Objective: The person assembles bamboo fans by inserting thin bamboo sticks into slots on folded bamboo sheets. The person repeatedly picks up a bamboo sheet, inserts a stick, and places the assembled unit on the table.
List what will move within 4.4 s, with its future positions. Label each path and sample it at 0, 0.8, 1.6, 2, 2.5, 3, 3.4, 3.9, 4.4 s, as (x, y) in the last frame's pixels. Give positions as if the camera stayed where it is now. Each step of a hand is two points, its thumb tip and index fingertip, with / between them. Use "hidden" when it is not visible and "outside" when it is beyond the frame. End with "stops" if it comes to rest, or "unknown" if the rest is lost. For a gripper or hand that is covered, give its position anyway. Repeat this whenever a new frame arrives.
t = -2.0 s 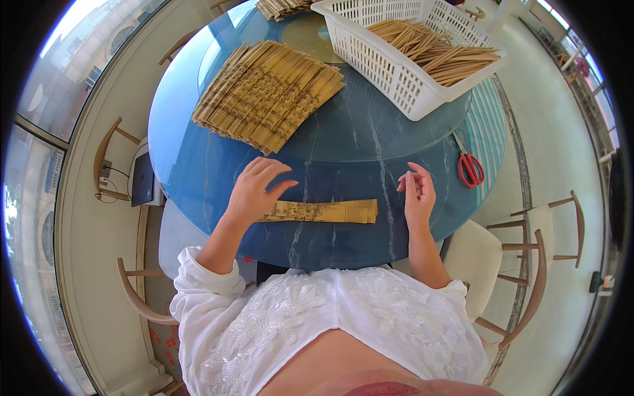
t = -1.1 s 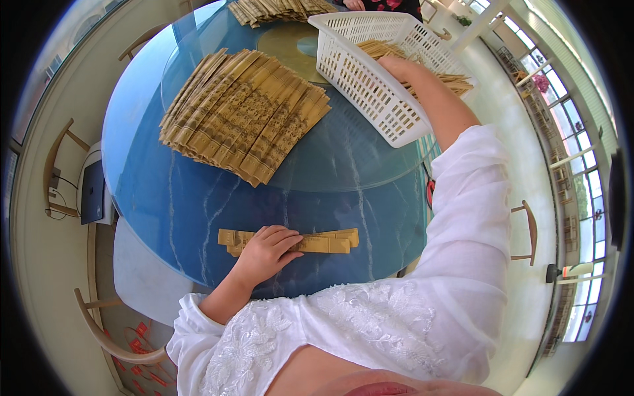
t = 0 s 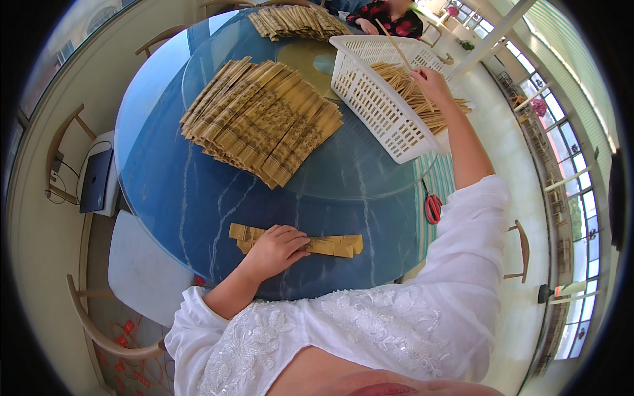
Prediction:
thin bamboo stick: (396, 47) (447, 148) (376, 194) (339, 271) (369, 275) (396, 254) (399, 250) stops
thin bamboo stick: hidden (396, 194) (386, 245) (368, 293) (388, 297) (411, 284) stops
left hand: (306, 255)/(308, 241) (307, 245)/(306, 233) (301, 246)/(302, 231) (306, 258)/(314, 241) (324, 282)/(327, 270) (333, 248)/(340, 239) stops
right hand: (411, 73)/(414, 75) (448, 157)/(435, 147) (385, 196)/(372, 183) (340, 268)/(329, 271) (418, 278)/(405, 270) (455, 251)/(445, 248) (454, 251)/(446, 248) stops

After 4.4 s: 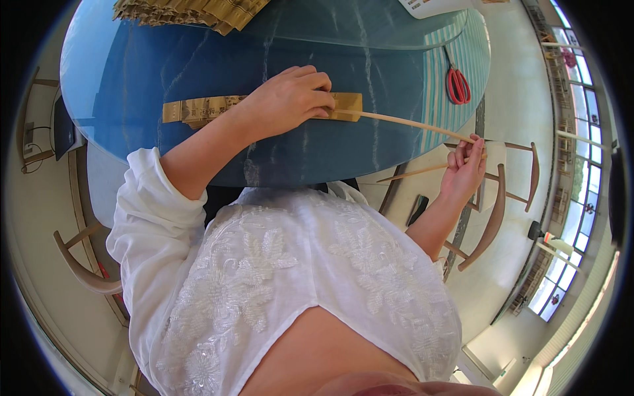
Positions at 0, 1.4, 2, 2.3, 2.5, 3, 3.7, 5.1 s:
printed tan paper sleeve: (236, 106) (231, 106) (234, 105) (232, 105) (232, 108) (213, 109) (151, 139) (112, 180)
thin bamboo stick: (411, 122) (412, 121) (412, 121) (413, 122) (414, 122) (401, 117) (356, 115) hidden
thin bamboo stick: (426, 170) (429, 170) (427, 171) (428, 171) (428, 172) (413, 174) (389, 175) (341, 162)
left hand: (324, 114)/(327, 107) (327, 112)/(328, 106) (331, 111)/(330, 106) (334, 109)/(329, 104) (336, 112)/(333, 105) (332, 125)/(335, 109) (229, 126)/(247, 117) (217, 150)/(228, 135)
right hand: (484, 140)/(471, 134) (487, 141)/(476, 134) (485, 141)/(475, 134) (487, 142)/(476, 136) (487, 143)/(476, 136) (466, 134)/(452, 127) (426, 128)/(409, 118) (390, 110)/(353, 107)

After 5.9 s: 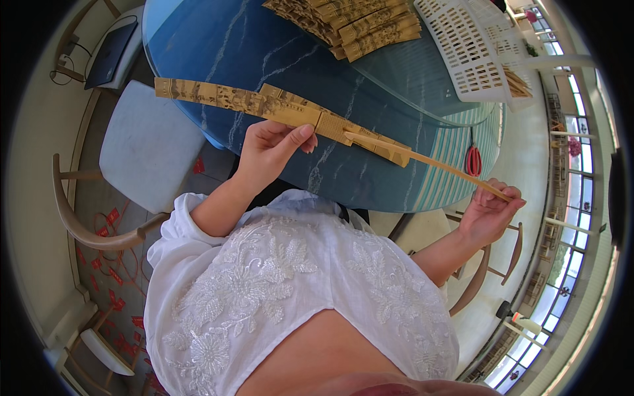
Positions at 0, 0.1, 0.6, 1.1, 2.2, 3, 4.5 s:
printed tan paper sleeve: (258, 105) (258, 105) (266, 107) (274, 115) (305, 118) (305, 123) outside
thin bamboo stick: (432, 161) (432, 162) (422, 154) (388, 145) hidden hidden hidden
left hand: (305, 130)/(315, 126) (306, 131)/(316, 126) (308, 131)/(319, 127) (318, 137)/(329, 134) (327, 138)/(337, 150) (312, 132)/(324, 139) outside
right hand: (525, 207)/(505, 193) (525, 207)/(505, 194) (501, 188)/(483, 182) (431, 155)/(400, 142) (404, 175)/(384, 150) (385, 172)/(368, 156) (428, 151)/(424, 144)

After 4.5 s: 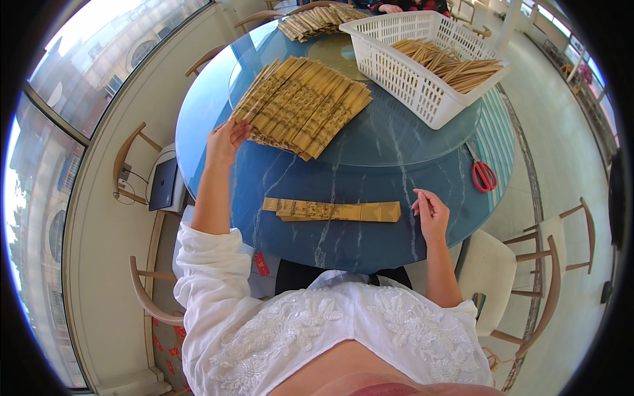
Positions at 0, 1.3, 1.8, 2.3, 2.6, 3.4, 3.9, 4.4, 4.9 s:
printed tan paper sleeve: (332, 211) (332, 211) (332, 211) (332, 211) (332, 211) (332, 211) (332, 211) (332, 211) (310, 210)
thin bamboo stick: hidden hidden hidden hidden hidden (369, 162) (358, 205) (437, 217) (441, 216)
thin bamboo stick: hidden hidden hidden hidden hidden (374, 163) (362, 207) (439, 221) (443, 221)
left hand: (232, 116)/(238, 117) (343, 227)/(348, 208) (340, 230)/(345, 210) (337, 227)/(343, 207) (335, 227)/(340, 208) (329, 178)/(344, 182) (349, 231)/(357, 230) (356, 225)/(362, 217) (365, 223)/(371, 213)
right hand: (420, 195)/(415, 191) (404, 65)/(407, 67) (410, 67)/(414, 73) (413, 67)/(417, 74) (411, 59)/(414, 64) (365, 136)/(365, 142) (361, 180)/(360, 187) (474, 195)/(463, 199) (476, 199)/(468, 201)

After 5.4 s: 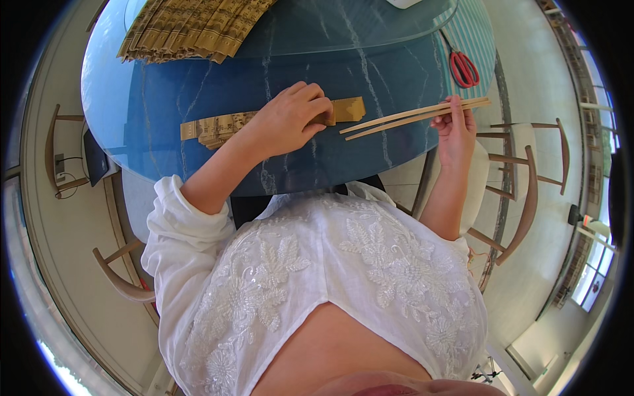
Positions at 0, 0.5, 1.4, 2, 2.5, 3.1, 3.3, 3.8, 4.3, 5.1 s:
printed tan paper sleeve: (241, 127) (238, 127) (231, 129) (194, 163) (245, 155) (283, 137) (299, 124) (288, 120) stops
thin bamboo stick: (416, 112) (414, 105) (414, 109) (412, 111) (387, 110) (382, 108) (375, 105) (381, 97) (353, 102) (352, 108)
thin bamboo stick: (419, 118) (417, 115) (414, 120) (414, 124) (368, 132) (366, 129) (354, 130) (392, 109) (358, 122) (340, 138)
left hand: (321, 127)/(326, 115) (322, 126)/(326, 114) (327, 127)/(324, 118) (320, 132)/(313, 120) (328, 130)/(321, 121) (304, 120)/(302, 123) (303, 115)/(301, 119) (295, 110)/(292, 114) (302, 107)/(299, 111) (309, 109)/(306, 112)
right hand: (457, 99)/(448, 98) (456, 99)/(448, 97) (449, 104)/(443, 99) (457, 104)/(449, 100) (413, 102)/(404, 99) (403, 101)/(394, 100) (385, 98)/(376, 98) (433, 90)/(423, 87) (380, 96)/(371, 96) (366, 104)/(358, 103)

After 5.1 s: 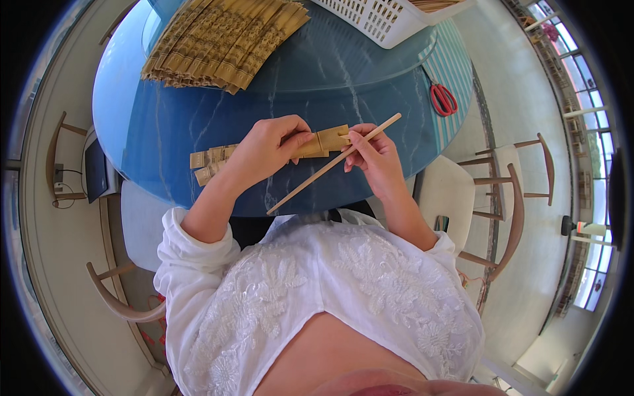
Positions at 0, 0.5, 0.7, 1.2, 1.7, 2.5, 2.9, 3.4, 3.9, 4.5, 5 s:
printed tan paper sleeve: (292, 148) (295, 148) (295, 148) (298, 147) (307, 149) (304, 148) (304, 145) (316, 144) (322, 142) (318, 142) (333, 126)
thin bamboo stick: (335, 162) (367, 149) (413, 130) (418, 132) (393, 131) (372, 128) (352, 130) (372, 118) (388, 111) hidden hidden
left hand: (309, 137)/(306, 139) (309, 139)/(306, 139) (308, 138)/(303, 138) (310, 137)/(305, 137) (317, 140)/(313, 140) (314, 136)/(310, 139) (318, 135)/(313, 137) (315, 140)/(313, 143) (315, 140)/(312, 145) (316, 137)/(313, 142) (268, 143)/(271, 137)
right hand: (357, 132)/(350, 133) (398, 121)/(389, 122) (460, 122)/(450, 120) (462, 124)/(453, 121) (407, 121)/(397, 120) (403, 122)/(404, 112) (359, 135)/(358, 120) (369, 128)/(380, 108) (385, 122)/(393, 107) (388, 121)/(389, 109) (415, 113)/(416, 105)

